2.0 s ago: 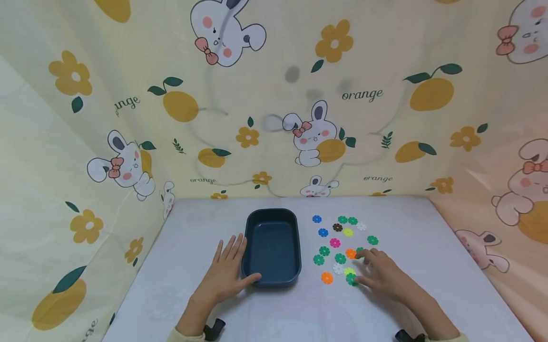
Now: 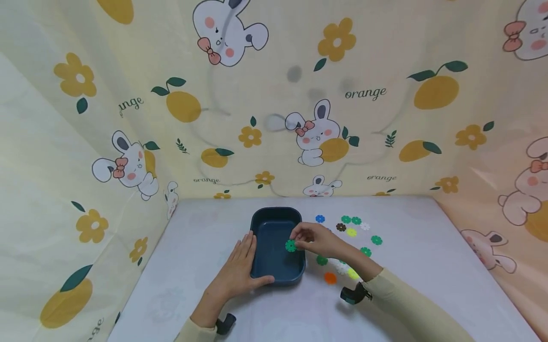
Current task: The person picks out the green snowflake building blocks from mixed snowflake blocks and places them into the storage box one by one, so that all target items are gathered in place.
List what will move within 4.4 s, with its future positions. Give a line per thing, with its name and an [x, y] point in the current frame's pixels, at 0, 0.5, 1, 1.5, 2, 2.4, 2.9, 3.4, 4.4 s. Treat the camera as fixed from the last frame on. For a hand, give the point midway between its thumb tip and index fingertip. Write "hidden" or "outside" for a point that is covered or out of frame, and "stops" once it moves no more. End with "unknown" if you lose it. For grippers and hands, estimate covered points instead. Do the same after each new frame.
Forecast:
green snowflake block: [290, 245] [270, 251] [265, 260] stops
green snowflake block: [322, 259] [322, 259] [322, 259] [322, 259] [322, 259] [322, 259] [322, 258] [322, 258] [296, 236]
right hand: [298, 242] [277, 247] [271, 255] [271, 254] [293, 239] [319, 240] [327, 258] [329, 255] [302, 232]

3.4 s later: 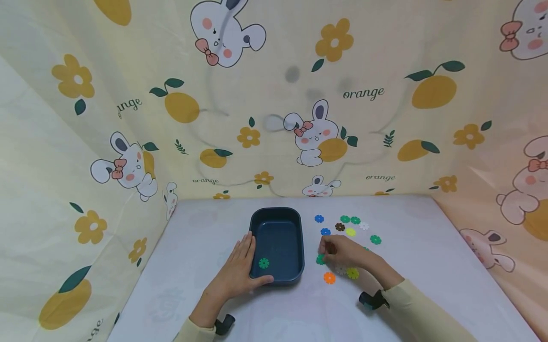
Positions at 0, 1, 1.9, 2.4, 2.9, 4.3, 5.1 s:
green snowflake block: [321, 258] [295, 236] [267, 246] [263, 251] stops
right hand: [328, 255] [301, 232] [274, 241] [272, 245] [272, 243] [327, 242] [332, 251]

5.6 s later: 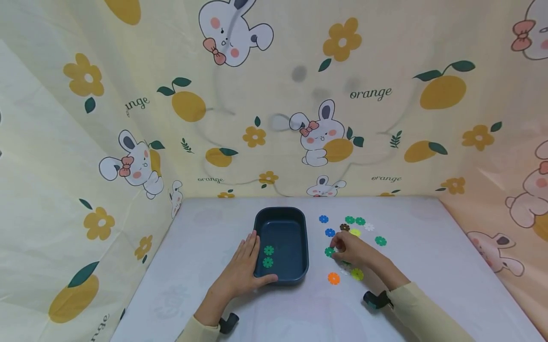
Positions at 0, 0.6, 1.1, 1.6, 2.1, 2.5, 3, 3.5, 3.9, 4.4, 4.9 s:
green snowflake block: [330, 252] [328, 250] [314, 230] [285, 229] [275, 235] [271, 239] stops
right hand: [335, 252] [334, 249] [320, 228] [293, 227] [281, 231] [279, 235] [278, 235] [289, 226] [313, 228] [342, 242] [349, 258]

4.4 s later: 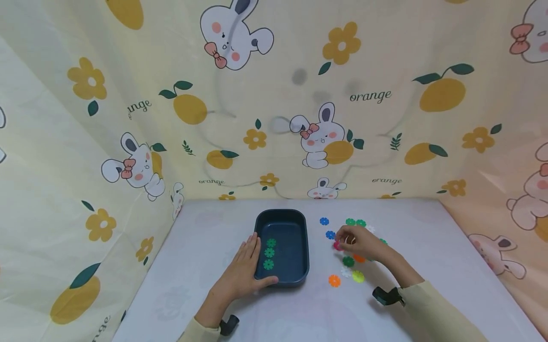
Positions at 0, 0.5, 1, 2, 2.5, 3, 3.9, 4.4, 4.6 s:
green snowflake block: [348, 261] [348, 261] [348, 260] [319, 235] [292, 228] [283, 226] [276, 231] [272, 232] [271, 234]
right hand: [342, 244] [350, 260] [351, 261] [325, 236] [299, 227] [288, 225] [282, 229] stops

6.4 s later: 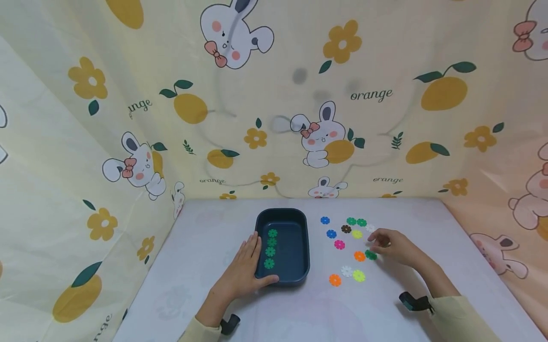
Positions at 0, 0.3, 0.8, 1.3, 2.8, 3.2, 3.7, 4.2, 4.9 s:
green snowflake block: [371, 255] [370, 253] [368, 248] [345, 236] [282, 254] [281, 262] stops
right hand: [373, 246] [375, 254] [373, 248] [352, 234] [287, 249] [286, 256] [285, 255] [308, 236] [364, 234]

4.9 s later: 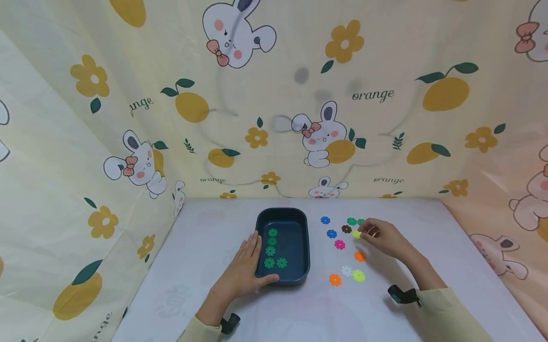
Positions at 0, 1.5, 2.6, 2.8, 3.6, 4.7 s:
green snowflake block: hidden [366, 234] [298, 237] [290, 240] [281, 249] [281, 251]
right hand: [364, 234] [372, 232] [305, 233] [296, 236] [285, 244] [295, 230]

